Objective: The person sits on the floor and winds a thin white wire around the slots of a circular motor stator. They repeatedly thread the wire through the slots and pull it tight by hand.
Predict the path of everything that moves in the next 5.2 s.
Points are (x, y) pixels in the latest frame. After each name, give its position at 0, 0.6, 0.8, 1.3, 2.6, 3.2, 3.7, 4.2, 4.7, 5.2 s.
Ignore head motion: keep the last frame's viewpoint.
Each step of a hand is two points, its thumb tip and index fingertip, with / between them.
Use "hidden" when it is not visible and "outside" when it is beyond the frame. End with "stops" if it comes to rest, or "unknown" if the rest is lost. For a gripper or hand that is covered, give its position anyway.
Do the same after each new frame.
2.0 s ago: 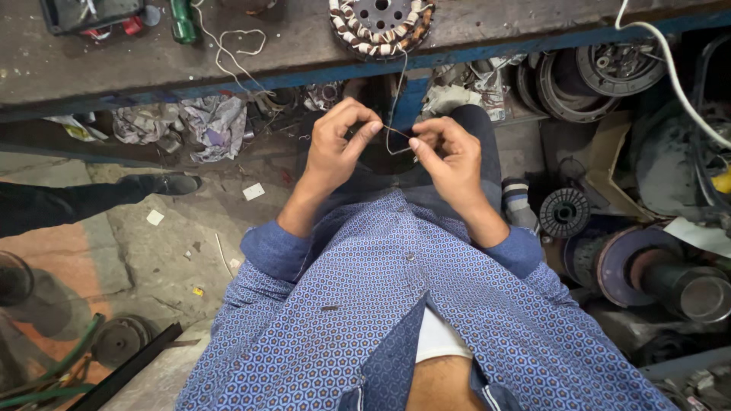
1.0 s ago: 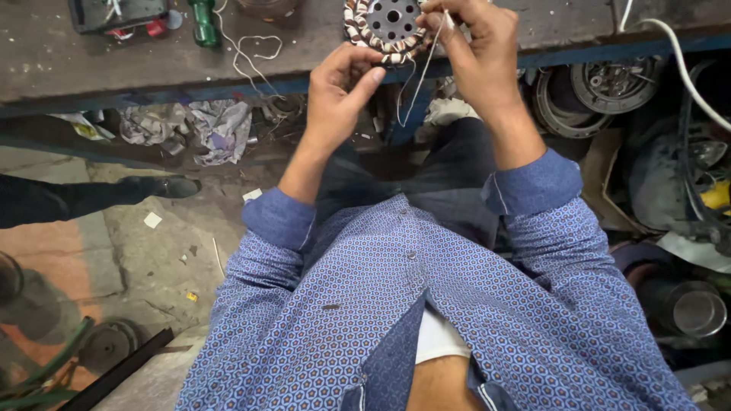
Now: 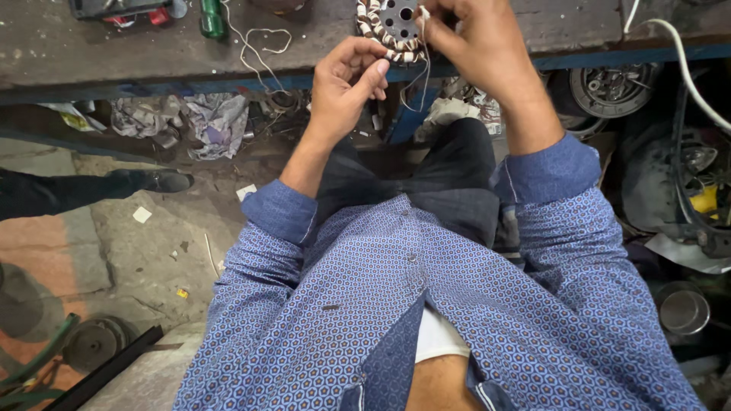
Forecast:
round motor stator with white-wrapped coils: (396, 21) (396, 21) (396, 21) (409, 16) (449, 11) stops
thin white binding thread: (426, 75) (428, 74) (428, 74) (430, 70) (460, 91) (441, 81) (434, 96) (436, 95) (435, 103) (451, 106)
left hand: (384, 65)/(384, 53) (389, 61)/(388, 52) (388, 60)/(387, 51) (408, 49)/(398, 40) (452, 95)/(441, 76) (448, 105)/(446, 102) (431, 135)/(441, 130) (418, 153)/(447, 97) (409, 185)/(434, 117) (430, 171)/(432, 124)
right hand: (425, 23)/(438, 18) (419, 37)/(419, 23) (420, 37)/(421, 21) (434, 40)/(431, 31) (494, 155)/(500, 158) (470, 130)/(482, 115) (429, 156)/(415, 148) (424, 153)/(432, 136) (421, 157)/(429, 146) (467, 168)/(467, 162)

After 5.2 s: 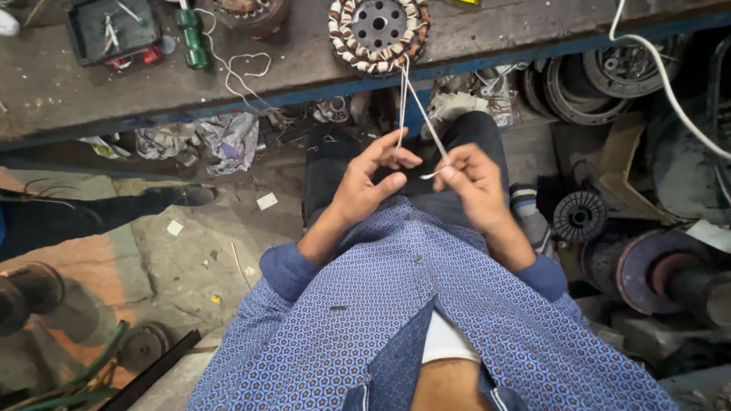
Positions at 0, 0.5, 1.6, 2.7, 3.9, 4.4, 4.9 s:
thin white binding thread: (420, 112) (408, 117) (442, 140) (435, 103) (412, 109) (446, 105) (378, 113)
left hand: (403, 179)/(404, 132) (415, 164)/(416, 141) (387, 113)/(389, 82) (391, 69)/(393, 59) (384, 75)/(393, 66) (396, 183)/(397, 194) (368, 168)/(359, 134)
right hand: (447, 170)/(447, 165) (424, 190)/(427, 184) (491, 200)/(501, 179) (473, 138)/(467, 158) (430, 149)/(425, 165) (495, 103)/(470, 117) (396, 169)/(396, 143)

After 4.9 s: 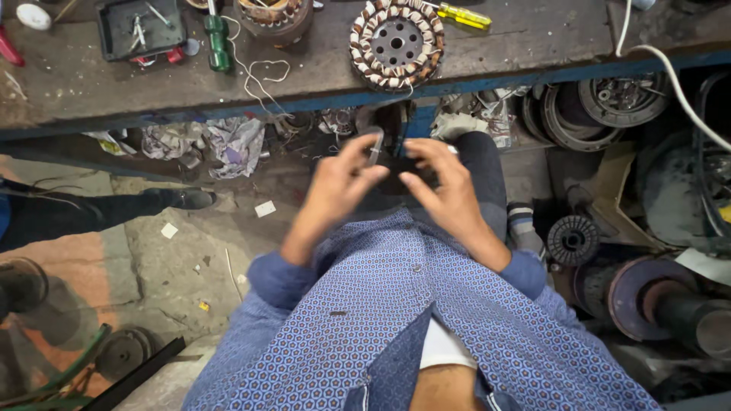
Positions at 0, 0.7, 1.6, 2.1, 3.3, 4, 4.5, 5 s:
round motor stator with white-wrapped coils: (396, 43) (396, 43) (396, 43) (396, 43) (396, 43) (396, 43) (396, 43) (403, 25)
thin white binding thread: (394, 120) (411, 108) (401, 162) (406, 108) (398, 108) (401, 105) (406, 100) (413, 95)
left hand: (381, 172)/(373, 139) (410, 187)/(391, 108) (393, 124)/(393, 111) (325, 90)/(327, 85) (322, 90)/(326, 82) (323, 88)/(326, 80) (343, 86)/(337, 75) (417, 59)/(405, 55)
right hand: (408, 174)/(410, 149) (402, 174)/(404, 167) (454, 93)/(449, 86) (425, 45)/(423, 39) (404, 38)/(401, 34) (395, 56)/(395, 45) (414, 94)/(437, 92) (434, 105)/(442, 109)

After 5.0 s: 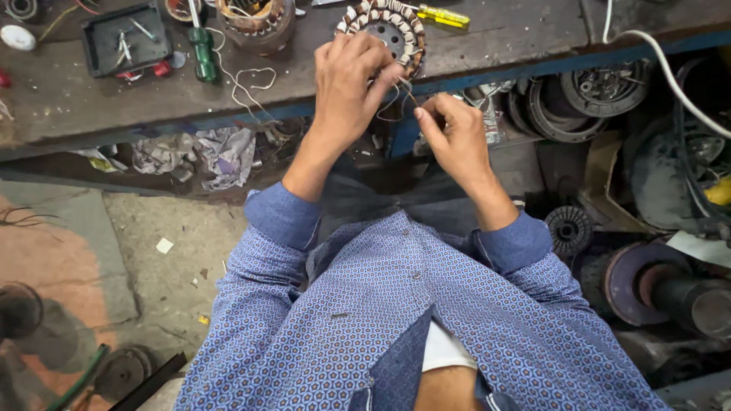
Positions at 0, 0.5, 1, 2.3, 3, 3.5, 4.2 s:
round motor stator with white-wrapped coils: (386, 37) (390, 38) (391, 39) (408, 43) stops
thin white binding thread: (397, 103) (399, 106) (403, 115) (398, 96) (400, 108) (423, 124) (402, 94)
left hand: (399, 69)/(388, 65) (403, 73)/(396, 67) (405, 86)/(399, 80) (392, 94)/(396, 104) (357, 101)/(371, 80) (441, 40)/(424, 20) (396, 49)/(417, 15)
right hand: (419, 111)/(426, 115) (410, 120)/(418, 124) (432, 91)/(421, 83) (403, 95)/(404, 94) (432, 118)/(435, 120) (450, 180)/(453, 180) (417, 147)/(434, 115)

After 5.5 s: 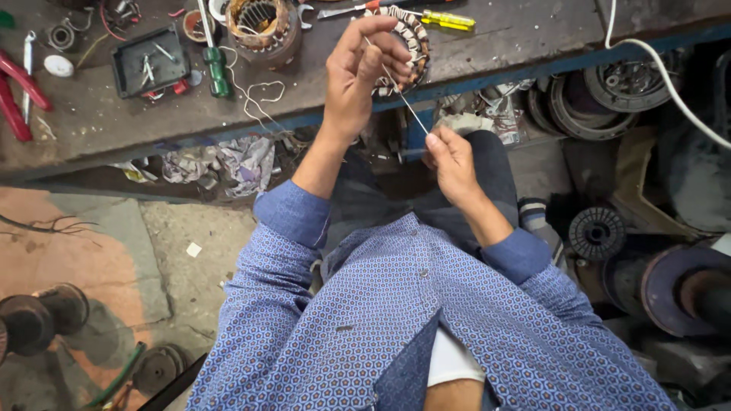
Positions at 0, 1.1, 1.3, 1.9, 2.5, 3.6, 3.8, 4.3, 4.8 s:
round motor stator with white-wrapped coils: (395, 48) (395, 48) (395, 48) (384, 49) (376, 58) (372, 57) (379, 61) (380, 49) (396, 59)
thin white binding thread: (404, 100) (435, 138) (435, 141) (430, 144) (432, 144) (422, 152) (426, 153) (419, 131) (415, 172)
left hand: (374, 54)/(391, 22) (426, 157)/(420, 138) (422, 155)/(418, 140) (394, 89)/(394, 80) (438, 201)/(413, 206) (377, 101)/(372, 91) (386, 110)/(383, 102) (374, 93)/(372, 82) (429, 195)/(418, 167)
right hand: (431, 138)/(431, 155) (468, 174)/(469, 189) (473, 182)/(475, 198) (459, 184)/(463, 197) (461, 185)/(466, 198) (523, 187)/(523, 213) (475, 174)/(479, 192) (454, 184)/(452, 186) (458, 175)/(450, 180)

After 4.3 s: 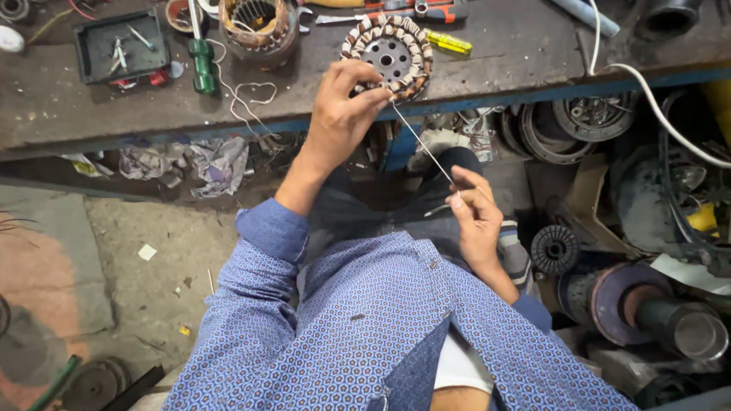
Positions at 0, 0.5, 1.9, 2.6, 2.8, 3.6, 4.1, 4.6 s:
round motor stator with white-wrapped coils: (387, 59) (401, 71) (401, 71) (401, 71) (401, 71) (401, 71) (413, 72) (409, 83)
thin white binding thread: (421, 143) (417, 182) (390, 156) (411, 188) (424, 217) (439, 177) (445, 115) (480, 58)
left hand: (386, 103)/(387, 91) (430, 207)/(420, 178) (405, 191)/(409, 185) (428, 259)/(429, 252) (427, 281)/(426, 274) (459, 110)/(460, 101) (397, 26)/(391, 17) (395, 32)/(385, 35)
right hand: (453, 198)/(449, 198) (458, 189)/(450, 193) (420, 194)/(418, 186) (437, 243)/(436, 233) (441, 272)/(441, 265) (502, 114)/(508, 112) (477, 39)/(482, 29) (459, 56)/(464, 47)

